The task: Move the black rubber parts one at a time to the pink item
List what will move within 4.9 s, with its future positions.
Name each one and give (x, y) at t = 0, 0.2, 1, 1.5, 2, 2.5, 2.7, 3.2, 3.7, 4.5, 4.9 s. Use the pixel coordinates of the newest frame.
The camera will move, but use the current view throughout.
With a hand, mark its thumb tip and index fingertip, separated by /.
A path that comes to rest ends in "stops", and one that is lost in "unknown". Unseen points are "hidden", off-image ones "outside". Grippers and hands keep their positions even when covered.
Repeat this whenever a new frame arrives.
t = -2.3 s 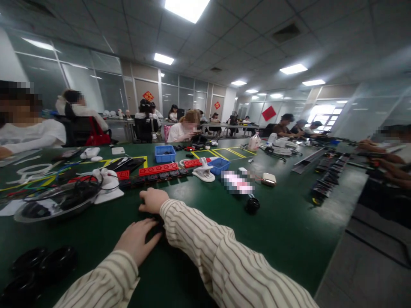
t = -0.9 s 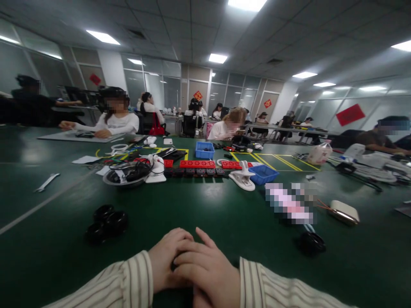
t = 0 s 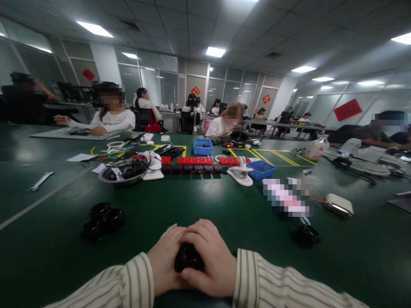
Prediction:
round black rubber part: (189, 259) (188, 258) (190, 257) (190, 255) (188, 265) (188, 261) (186, 264) (190, 259) (189, 265) (189, 269) (189, 271)
left hand: (194, 278)/(197, 239) (188, 269)/(191, 248) (185, 266)/(189, 251) (192, 269)/(190, 247) (189, 270)/(195, 246) (186, 265)/(190, 252) (193, 274)/(194, 254) (190, 271)/(195, 251) (193, 282)/(199, 249) (193, 282)/(198, 257) unknown
right hand: (182, 277)/(179, 246) (182, 265)/(182, 247) (187, 264)/(185, 252) (179, 271)/(186, 244) (188, 278)/(177, 261) (189, 268)/(182, 261) (192, 279)/(183, 277) (180, 268)/(184, 251) (183, 281)/(179, 255) (181, 285)/(177, 263) (188, 275)/(180, 268)

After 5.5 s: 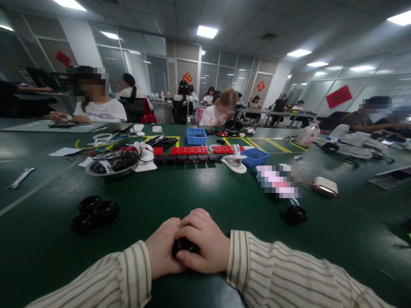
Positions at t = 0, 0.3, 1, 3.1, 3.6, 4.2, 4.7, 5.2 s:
left hand: (186, 261)/(194, 239) (184, 260)/(193, 242) (183, 258)/(187, 244) (186, 260)/(195, 234) (188, 266)/(192, 237) (189, 264)/(197, 237) (184, 259)/(194, 240) (189, 259)/(194, 234)
right hand: (178, 258)/(175, 240) (185, 260)/(174, 257) (186, 260)/(176, 253) (169, 256)/(176, 242) (170, 260)/(175, 240) (174, 264)/(170, 246) (179, 256)/(172, 248) (170, 259)/(175, 241)

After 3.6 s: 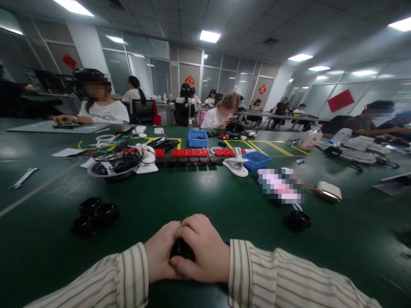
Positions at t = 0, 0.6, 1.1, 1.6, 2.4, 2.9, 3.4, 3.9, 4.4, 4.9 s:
left hand: (187, 271)/(193, 241) (188, 270)/(197, 242) (184, 264)/(195, 244) (189, 264)/(194, 239) (185, 263)/(193, 244) (182, 265)/(192, 249) (185, 264)/(191, 245) (183, 264)/(195, 244) (184, 263)/(190, 246) (187, 267)/(196, 240)
right hand: (170, 265)/(175, 244) (174, 270)/(170, 251) (178, 261)/(172, 253) (170, 264)/(175, 245) (177, 259)/(172, 252) (183, 265)/(171, 260) (175, 256)/(175, 248) (181, 264)/(172, 261) (180, 255)/(175, 251) (176, 263)/(173, 245)

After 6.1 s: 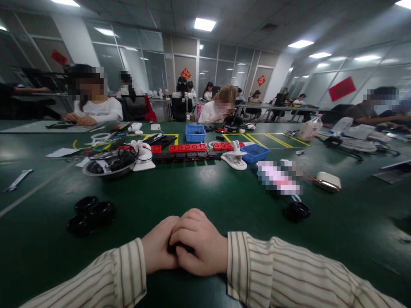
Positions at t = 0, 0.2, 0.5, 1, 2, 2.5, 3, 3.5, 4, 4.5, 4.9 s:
left hand: (182, 256)/(190, 239) (182, 257)/(190, 239) (187, 261)/(194, 232) (182, 256)/(192, 237) (183, 255)/(193, 238) (186, 257)/(194, 235) (186, 259)/(194, 231) (183, 255)/(190, 240) (187, 255)/(194, 230) (184, 256)/(194, 236) (184, 254)/(192, 236)
right hand: (178, 251)/(172, 250) (180, 254)/(172, 254) (176, 253)/(170, 239) (175, 250)/(171, 244) (180, 254)/(172, 250) (175, 253)/(171, 245) (177, 256)/(170, 241) (179, 251)/(173, 248) (174, 255)/(171, 240) (177, 255)/(169, 246) (177, 251)/(172, 242)

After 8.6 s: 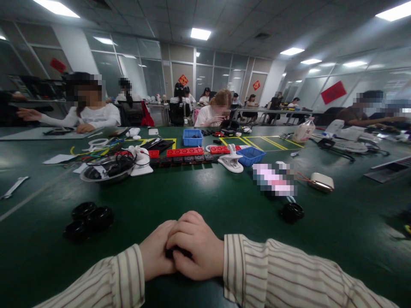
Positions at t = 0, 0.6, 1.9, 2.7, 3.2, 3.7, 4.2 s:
round black rubber part: (178, 252) (178, 248) (178, 248) (178, 247) (182, 244) (180, 245) (182, 231)
left hand: (180, 259)/(189, 242) (182, 258)/(189, 237) (184, 259)/(189, 233) (185, 257)/(190, 235) (177, 252)/(180, 214) (182, 254)/(197, 250) (193, 239)/(189, 219)
right hand: (176, 255)/(168, 253) (171, 255)/(172, 246) (165, 261)/(169, 242) (167, 256)/(171, 241) (181, 249)/(181, 225) (176, 270)/(178, 246) (174, 251)/(176, 223)

